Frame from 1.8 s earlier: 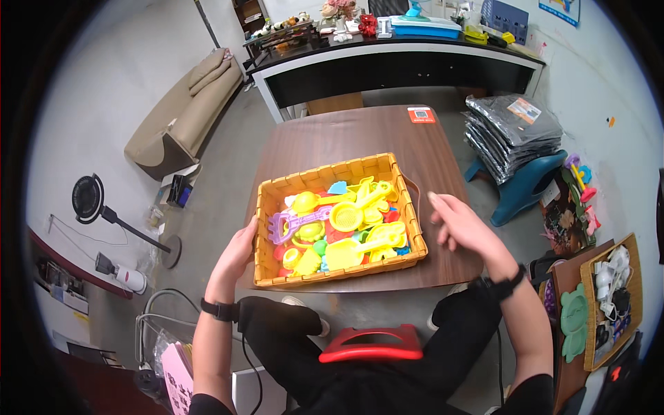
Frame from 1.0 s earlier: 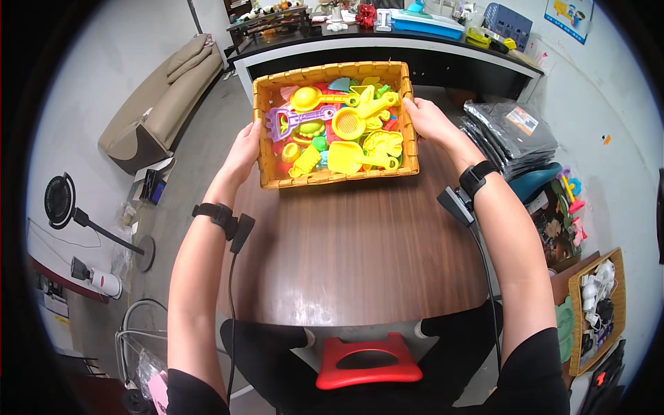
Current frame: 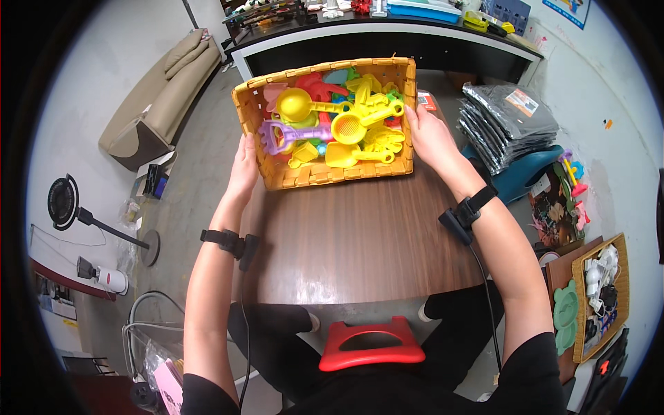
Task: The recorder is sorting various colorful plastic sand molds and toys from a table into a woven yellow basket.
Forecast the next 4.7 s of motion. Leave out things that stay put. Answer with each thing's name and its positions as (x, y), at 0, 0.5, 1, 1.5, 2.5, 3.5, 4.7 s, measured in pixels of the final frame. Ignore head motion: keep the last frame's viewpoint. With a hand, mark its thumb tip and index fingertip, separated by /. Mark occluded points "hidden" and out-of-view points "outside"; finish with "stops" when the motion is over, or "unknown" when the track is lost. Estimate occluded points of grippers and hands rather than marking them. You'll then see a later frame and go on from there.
woven yellow basket: (330, 123) (327, 129) (328, 129) (329, 131) (330, 131) (332, 128) (359, 203)
pile of colorful sand toys: (332, 122) (330, 148) (333, 164) (332, 167) (329, 171) (344, 168) hidden
yellow toy sieve: (350, 128) (380, 224) (411, 242) stops
yellow toy ladle: (296, 105) (314, 218) (336, 266) (336, 266) (336, 266) (336, 266) hidden
pale pink castle mold: hidden hidden (299, 196) (294, 294) (296, 258) (303, 246) hidden
left hand: (241, 137)/(245, 130) (240, 153)/(244, 143) (232, 158)/(235, 144) (234, 170)/(233, 157) (281, 284)/(286, 255) (200, 196)/(188, 171) (282, 284)/(262, 261)
right hand: (399, 107)/(407, 111) (386, 125)/(395, 129) (392, 137)/(395, 137) (394, 152)/(394, 151) (394, 152)/(394, 152) (408, 158)/(409, 153) (480, 238)/(475, 214)

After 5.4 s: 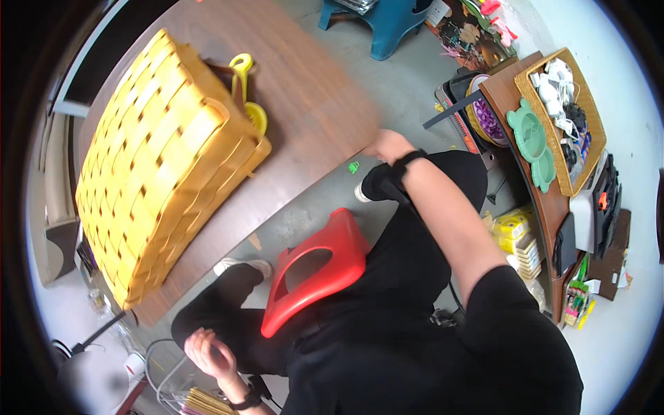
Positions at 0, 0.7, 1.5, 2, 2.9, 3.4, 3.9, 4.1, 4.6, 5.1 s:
woven yellow basket: (166, 171) (166, 171) (166, 171) (147, 195) (137, 206) (120, 213) (142, 144) (209, 33) (400, 27) (398, 27)
small green sand mold: (354, 166) hidden hidden (130, 208) (132, 272) (118, 312) (363, 361) (492, 272) (577, 178) (594, 72)
left hand: (204, 335)/(205, 331) (245, 307)/(243, 300) (148, 374)/(137, 370) (91, 345)/(93, 316) (111, 360)/(108, 329) (107, 372)/(100, 340) (95, 373)/(74, 333) unknown
right hand: (357, 147)/(352, 148) (362, 146)/(366, 146) outside/(384, 8) (109, 232)/(132, 217) (128, 265)/(143, 249) (119, 286)/(130, 271) (285, 317)/(297, 237) (351, 255)/(452, 189) (539, 142)/(560, 139) (547, 61)/(542, 60)

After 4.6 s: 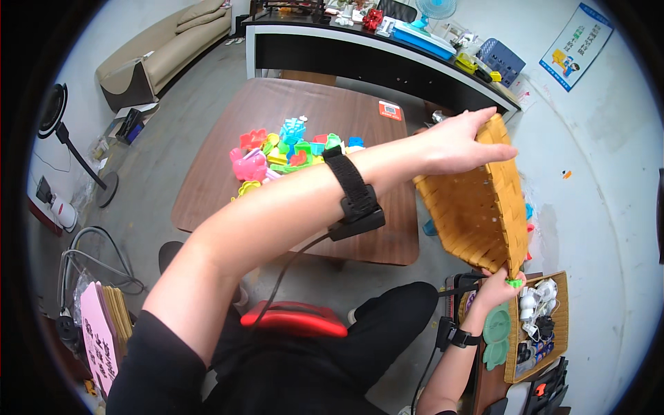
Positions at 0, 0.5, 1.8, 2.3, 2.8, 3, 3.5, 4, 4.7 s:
woven yellow basket: (475, 202) (471, 203) (397, 167) (366, 152) stops
pile of colorful sand toys: (296, 156) (296, 156) (296, 156) (296, 156) (296, 156) (296, 156) (296, 156) (248, 126) (267, 136)
small green sand mold: (515, 283) (546, 248) hidden hidden (297, 131) (270, 130) hidden hidden hidden
green heart cutter: hidden hidden hidden (295, 214) (295, 214) (295, 214) (291, 214) (282, 201) (265, 190)
light blue sailboat mold: (309, 221) (309, 221) (309, 221) (309, 221) (309, 221) (309, 221) (307, 217) (299, 203) (291, 207)
yellow square mold: (327, 217) (327, 217) (327, 217) (327, 217) (327, 217) (327, 217) (320, 221) (307, 207) (290, 189)
left hand: (471, 153)/(473, 121) (303, 250)/(319, 221) (249, 206)/(249, 180) (239, 193)/(237, 167) (224, 191)/(223, 166) (229, 194)/(228, 170) (257, 215)/(258, 187) (274, 205)/(274, 178) (259, 190)/(260, 169)
right hand: (502, 266)/(512, 269) (525, 242)/(524, 243) (438, 201)/(435, 203) (412, 185)/(406, 203) (297, 127)/(311, 119) (279, 118)/(287, 107) (297, 207)/(290, 195) (288, 200)/(287, 191) (275, 177)/(281, 165)

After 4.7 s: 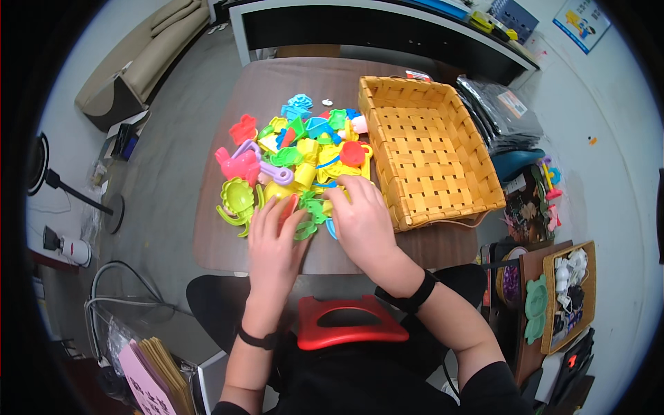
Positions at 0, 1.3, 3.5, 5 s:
pile of colorful sand toys: (297, 166) (312, 163) stops
green heart cutter: (305, 229) (302, 213) (388, 122) (383, 113)
left hand: (298, 235)/(295, 211) (296, 217)/(302, 198) (348, 134)/(352, 114) (323, 137)/(334, 126)
right hand: (318, 218)/(325, 200) (420, 100)/(430, 96) (390, 109)/(392, 115) (395, 113)/(389, 111)

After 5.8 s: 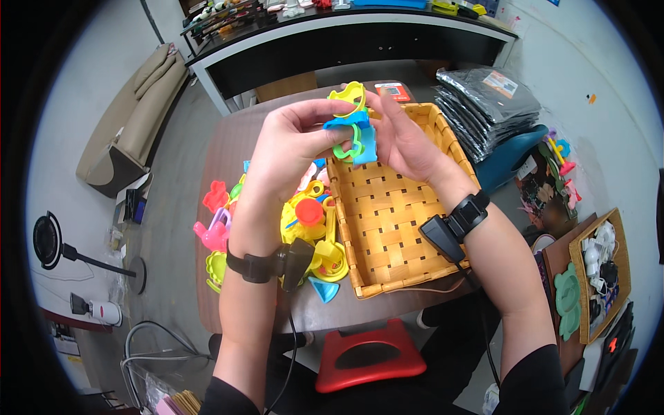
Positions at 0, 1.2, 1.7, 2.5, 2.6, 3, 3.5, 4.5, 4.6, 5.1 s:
light blue triangle mold: (364, 147) (379, 137) (384, 139) (378, 151) stops
green animal mold: hidden outside (486, 54) (458, 65) (455, 66) (445, 71) (425, 124) (405, 146) stops
yellow outline cutter: (348, 98) outside (561, 54) (561, 74) (560, 73) (558, 82) (523, 89) (479, 64) (504, 72) (456, 79)
dark blue sand mold: (345, 121) (286, 22) (392, 63) (403, 82) (400, 80) (399, 82) (386, 78) (406, 88) (413, 105) (407, 108)
green duck cutter: (348, 143) (300, 52) (392, 79) (403, 93) (401, 92) (399, 95) (384, 89) (406, 106) (414, 126) (401, 126)
left hand: (308, 161)/(322, 142) (312, 167)/(325, 146) (407, 144)/(417, 126) (420, 142)/(427, 124) (420, 142)/(427, 123) (422, 147)/(428, 127) (421, 146)/(425, 124) (409, 146)/(410, 121) stops
right hand: (350, 145)/(350, 137) (357, 144)/(358, 134) (375, 146)/(377, 128) (379, 120)/(383, 108) (381, 122)/(384, 110) (384, 126)/(388, 111) (381, 139)/(384, 122) (377, 124)/(377, 123) (384, 122)/(383, 123) (388, 122)/(388, 130)

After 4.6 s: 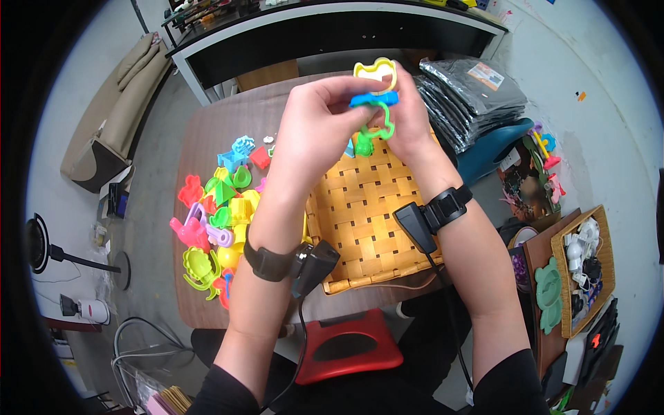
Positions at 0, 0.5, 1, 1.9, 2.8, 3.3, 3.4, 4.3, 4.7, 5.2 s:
yellow outline cutter: (375, 75) (388, 77) (370, 127) (376, 135) (376, 135) (376, 135) (376, 135) hidden hidden hidden
dark blue sand mold: (373, 100) (362, 103) (365, 90) (356, 77) (336, 169) (329, 177) stops
green duck cutter: (377, 120) (363, 121) (358, 110) (347, 94) (323, 78) (338, 79) (344, 80) (352, 120) (348, 167) (342, 182)
left hand: (368, 147)/(373, 118) (370, 145)/(373, 116) (366, 143)/(368, 112) (387, 135)/(384, 101) (403, 142)/(400, 105) (404, 137)/(400, 99) (404, 138)/(400, 100) (403, 143)/(396, 103) (405, 144)/(395, 102) (344, 161)/(330, 122)
right hand: (352, 114)/(353, 115) (357, 115)/(357, 122) (358, 124)/(362, 135) (348, 119)/(353, 122) (314, 159)/(324, 167) (324, 135)/(327, 146) (327, 136)/(331, 146) (336, 141)/(346, 148) (329, 164)/(342, 167) (325, 161)/(341, 173)

